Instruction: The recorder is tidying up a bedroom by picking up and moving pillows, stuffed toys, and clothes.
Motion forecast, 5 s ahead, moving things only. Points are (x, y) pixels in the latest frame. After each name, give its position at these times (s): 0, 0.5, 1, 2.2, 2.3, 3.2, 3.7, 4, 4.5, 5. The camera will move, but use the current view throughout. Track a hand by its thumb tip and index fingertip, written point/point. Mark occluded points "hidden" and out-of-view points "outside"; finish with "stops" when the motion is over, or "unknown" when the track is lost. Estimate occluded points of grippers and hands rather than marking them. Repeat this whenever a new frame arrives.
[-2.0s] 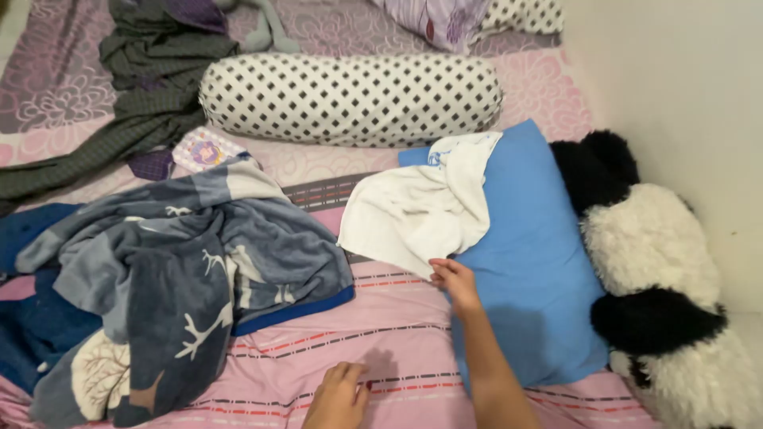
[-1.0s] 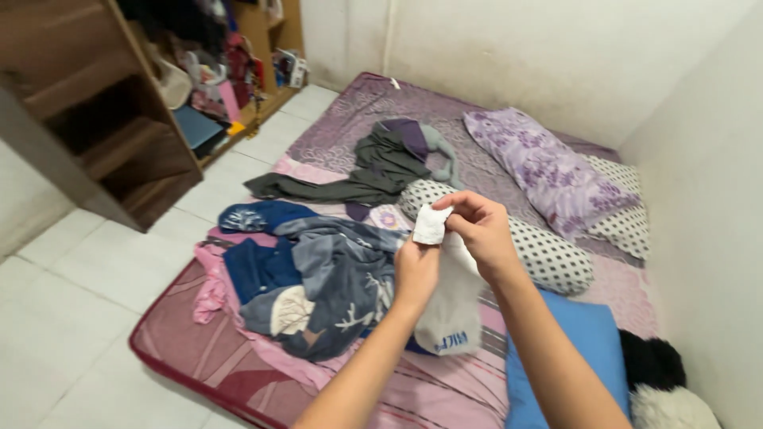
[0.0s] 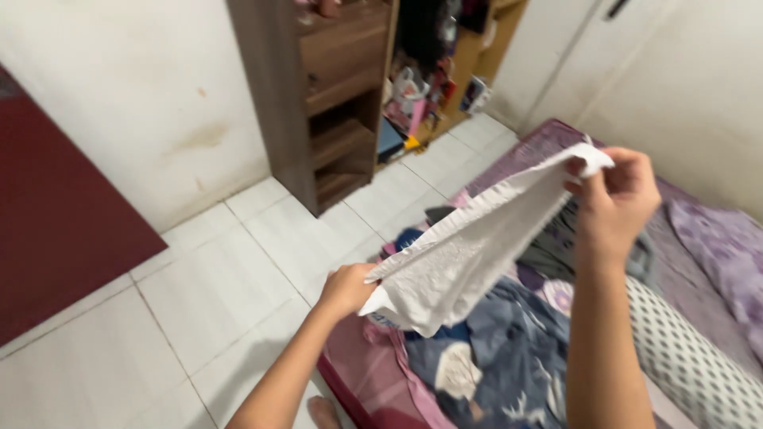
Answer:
white towel: (471, 250) (357, 238) (323, 162) (376, 108) (374, 101) (328, 98) (332, 125) (341, 106) (330, 111) (329, 128)
brown wooden cabinet door: (343, 62) (343, 62) (343, 62) (353, 104) (356, 96) (364, 39) (364, 39) hidden hidden hidden
left hand: (381, 281)/(380, 275) (336, 164)/(340, 170) (278, 138)/(286, 138) (335, 147)/(341, 152) (350, 141)/(348, 140) (311, 97)/(318, 102) (299, 92)/(308, 93) (307, 101)/(308, 106) (289, 85)/(295, 91) (277, 120)/(285, 125)
right hand: (593, 155)/(598, 155) (357, 190)/(358, 165) (335, 136)/(348, 123) (379, 89)/(382, 73) (377, 81)/(380, 66) (311, 73)/(305, 69) (363, 96)/(370, 82) (361, 57)/(365, 53) (369, 58)/(367, 64) (368, 68)/(376, 72)

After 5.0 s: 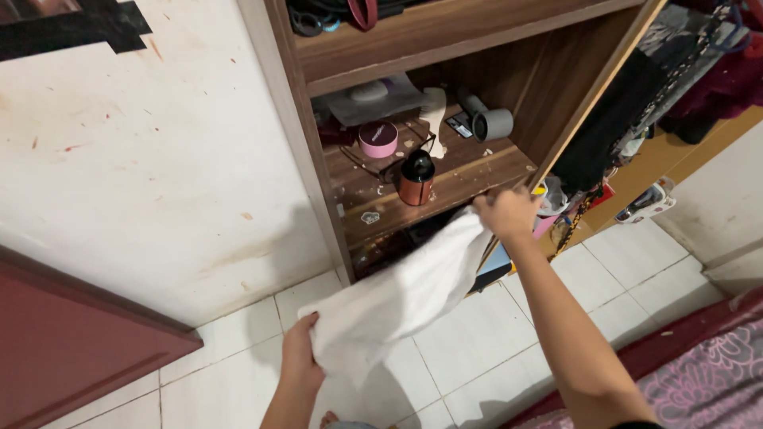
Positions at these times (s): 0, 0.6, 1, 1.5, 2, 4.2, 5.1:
white towel: (399, 296) (392, 295) (395, 285) (518, 392) stops
left hand: (317, 313)/(330, 309) (284, 309)/(296, 302) (297, 317)/(299, 304) (382, 369)/(396, 363) outside outside outside
right hand: (475, 205)/(487, 209) (397, 298)/(418, 274) (379, 281)/(415, 261) (446, 331)/(462, 315) outside outside unknown

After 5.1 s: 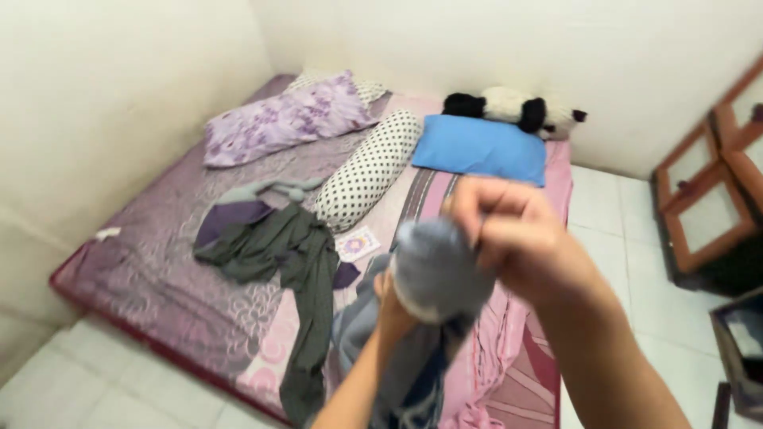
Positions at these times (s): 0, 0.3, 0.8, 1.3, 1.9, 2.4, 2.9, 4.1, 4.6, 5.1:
blue-grey patterned blanket: (417, 316) (408, 294) (348, 413) outside outside outside stops
dark green and purple plaid garment: (280, 250) (280, 250) (280, 250) (280, 250) (280, 250) (280, 250) (280, 250) (280, 245) (242, 247) (273, 327)
left hand: (436, 306)/(414, 259) (372, 284)/(338, 266) outside outside outside outside outside outside outside outside
right hand: (482, 244)/(479, 234) (534, 222)/(526, 185) outside/(328, 413) outside outside outside (381, 321)/(376, 330) (292, 316)/(293, 319) (278, 259)/(272, 259) (280, 289)/(272, 293)

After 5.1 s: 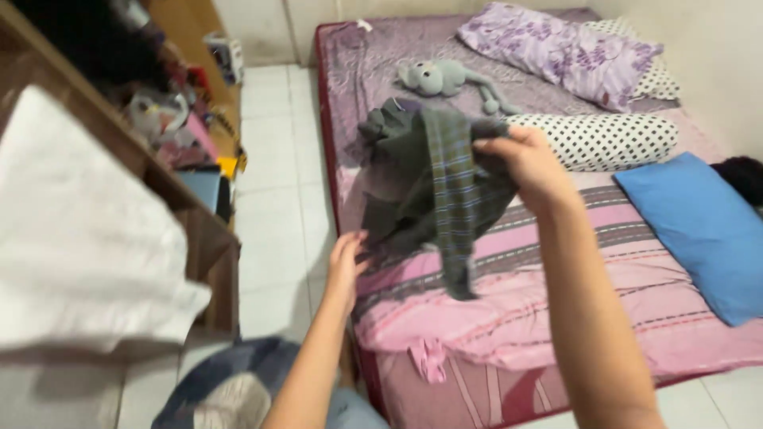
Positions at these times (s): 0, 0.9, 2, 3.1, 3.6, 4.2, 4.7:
dark green and purple plaid garment: (435, 185) outside outside hidden hidden hidden hidden
left hand: (353, 243)/(362, 237) outside (274, 409)/(247, 392) (317, 216)/(327, 216) (326, 151)/(334, 152) (340, 133)/(347, 121) (374, 142)/(378, 143)
right hand: (478, 150)/(470, 149) (270, 389)/(260, 354) (343, 361)/(340, 363) (397, 207)/(390, 211) (398, 168)/(393, 172) (402, 155)/(398, 157) (432, 160)/(430, 164)

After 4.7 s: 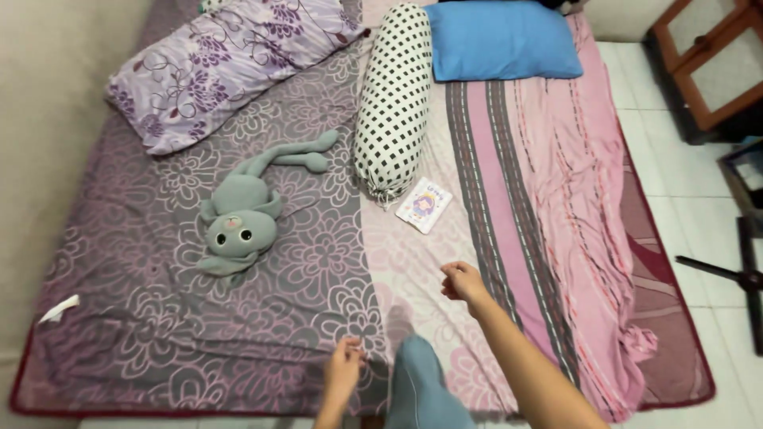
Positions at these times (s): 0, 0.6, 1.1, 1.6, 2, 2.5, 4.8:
flat mirror with cartoon girl cover: (424, 205) (424, 205) (459, 165) (516, 181) (336, 351) outside hidden
left hand: (361, 350)/(362, 341) (375, 306)/(378, 301) (385, 291)/(389, 285) (428, 249)/(422, 223) (251, 410)/(242, 416) outside unknown
right hand: (446, 268)/(445, 272) (432, 224)/(430, 230) (461, 183)/(463, 175) (579, 224)/(574, 194) (366, 360)/(364, 334) outside outside

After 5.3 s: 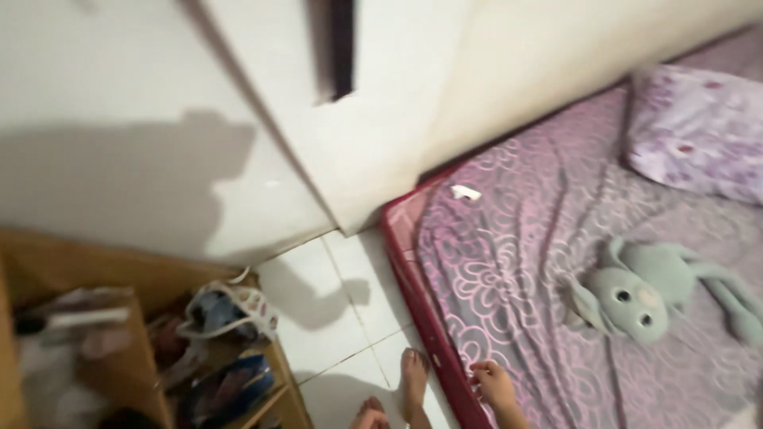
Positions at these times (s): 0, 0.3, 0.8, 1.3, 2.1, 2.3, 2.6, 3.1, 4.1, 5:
crumpled white tissue: (466, 192) (466, 192) (466, 192) (482, 163) (350, 222) (318, 256) (322, 277) (321, 285) (304, 294) (299, 257)
small yellow bin with green lid: hidden hidden hidden hidden (195, 361) (195, 361) (195, 361) (192, 366) (201, 352) (285, 268)
left hand: (383, 408)/(384, 402) (397, 359)/(402, 353) (417, 279)/(420, 273) (407, 306)/(407, 303) (319, 323)/(313, 319) (243, 343)/(237, 346) (217, 350)/(210, 355) (216, 366)/(205, 374) (230, 353)/(214, 359) (311, 275)/(307, 269)
right hand: (474, 365)/(468, 363) (492, 324)/(487, 322) (492, 206)/(489, 197) (477, 197)/(473, 183) (366, 233)/(372, 235) (345, 254)/(349, 259) (352, 267)/(356, 276) (349, 274)/(354, 279) (330, 287)/(335, 292) (324, 254)/(322, 252)

